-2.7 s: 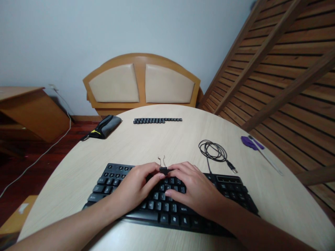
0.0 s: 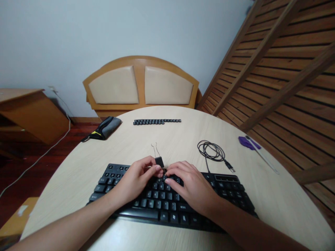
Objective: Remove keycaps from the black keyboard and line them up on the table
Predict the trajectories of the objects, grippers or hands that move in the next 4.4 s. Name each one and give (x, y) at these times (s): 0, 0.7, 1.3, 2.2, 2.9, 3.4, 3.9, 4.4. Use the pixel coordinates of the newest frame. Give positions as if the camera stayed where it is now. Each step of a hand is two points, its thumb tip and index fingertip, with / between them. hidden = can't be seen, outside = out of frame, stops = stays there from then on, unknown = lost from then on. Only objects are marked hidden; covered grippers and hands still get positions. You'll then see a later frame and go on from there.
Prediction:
black keycap: (165, 178) (166, 178) (167, 179) (166, 180) (169, 175) (170, 172) (174, 143) (170, 117)
right hand: (167, 180)/(165, 177) (168, 183)/(167, 176) (169, 182)/(167, 177) (166, 186)/(164, 180) (169, 178)/(168, 176) (171, 175)/(168, 169) (175, 145)/(173, 141) (170, 120)/(169, 117)

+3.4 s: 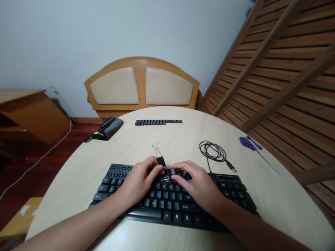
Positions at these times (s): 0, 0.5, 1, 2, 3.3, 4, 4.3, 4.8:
black keycap: (173, 172) (176, 143) (171, 117) (168, 123) stops
right hand: (174, 175)/(170, 169) (177, 145)/(175, 142) (172, 120)/(170, 117) (170, 124)/(167, 122) (168, 124)/(166, 121) (169, 128)/(168, 118) (173, 147)/(172, 141) (179, 188)/(173, 173)

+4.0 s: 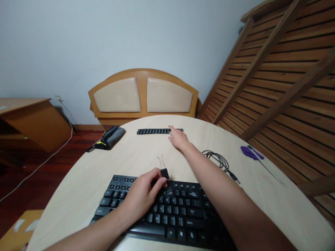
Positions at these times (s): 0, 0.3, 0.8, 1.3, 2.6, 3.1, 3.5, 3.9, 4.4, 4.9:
black wire keycap puller: (164, 173) (164, 173) (167, 174) (170, 175) (172, 180) (173, 182) (173, 181) (172, 180) (171, 180) (169, 176)
left hand: (166, 177)/(165, 185) (165, 178)/(165, 186) (169, 179)/(167, 186) (172, 179)/(171, 187) (175, 185)/(174, 191) (175, 186)/(176, 191) (174, 185)/(173, 191) (173, 183)/(172, 191) (173, 182)/(172, 190) (172, 180)/(171, 187)
right hand: (171, 137)/(169, 127) (175, 157)/(173, 151) (182, 201)/(176, 185) (182, 202)/(176, 187) (178, 197)/(178, 191) stops

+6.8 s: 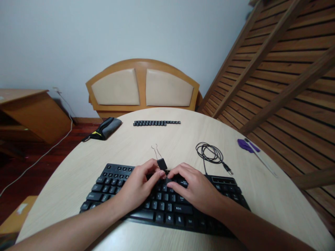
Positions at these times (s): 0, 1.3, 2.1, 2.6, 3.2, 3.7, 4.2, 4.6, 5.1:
black keycap: (168, 181) (172, 175) (174, 173) (173, 177) (174, 156) (172, 124) (170, 124) stops
right hand: (170, 184)/(169, 179) (175, 177)/(171, 174) (178, 175)/(172, 172) (176, 180)/(171, 176) (175, 156)/(171, 153) (173, 126)/(171, 124) (172, 126)/(169, 124) (170, 125)/(168, 123) (170, 125)/(168, 121)

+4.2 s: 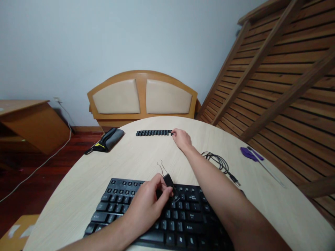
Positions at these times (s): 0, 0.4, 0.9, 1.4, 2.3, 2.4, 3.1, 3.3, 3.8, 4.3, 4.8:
black wire keycap puller: (168, 181) (168, 181) (168, 180) (168, 179) (172, 184) (170, 181) (168, 176) (170, 176) (174, 187) (173, 184) (173, 184)
left hand: (170, 187)/(168, 191) (170, 188)/(168, 192) (170, 187)/(168, 192) (171, 187)/(169, 192) (174, 189)/(173, 194) (173, 187)/(173, 192) (172, 181)/(171, 187) (173, 182)/(169, 188) (176, 198)/(168, 197) (175, 192)/(171, 196) (174, 189)/(171, 194)
right hand: (175, 135)/(172, 133) (173, 134)/(170, 132) (173, 135)/(171, 130) (178, 159)/(175, 140) (183, 215)/(175, 193) (182, 214)/(175, 193) (182, 213)/(174, 195) (181, 211)/(174, 195) (180, 210)/(177, 199) (176, 208)/(176, 200) (177, 204)/(173, 198)

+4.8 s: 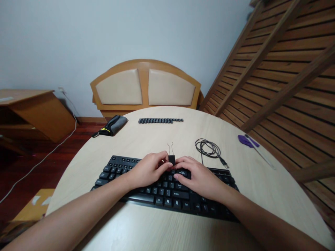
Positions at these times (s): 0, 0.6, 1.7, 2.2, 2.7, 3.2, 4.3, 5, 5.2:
black wire keycap puller: (172, 160) (171, 159) (169, 156) (169, 155) stops
black keycap: (176, 172) (176, 172) (175, 170) (175, 169) (175, 171) (175, 169) (178, 163) (176, 128) (178, 125)
right hand: (175, 176)/(171, 172) (175, 171)/(171, 171) (177, 174)/(175, 169) (177, 174)/(178, 170) (176, 172)/(175, 172) (177, 170)/(175, 169) (179, 165)/(176, 161) (178, 129)/(176, 128) (176, 126)/(177, 123)

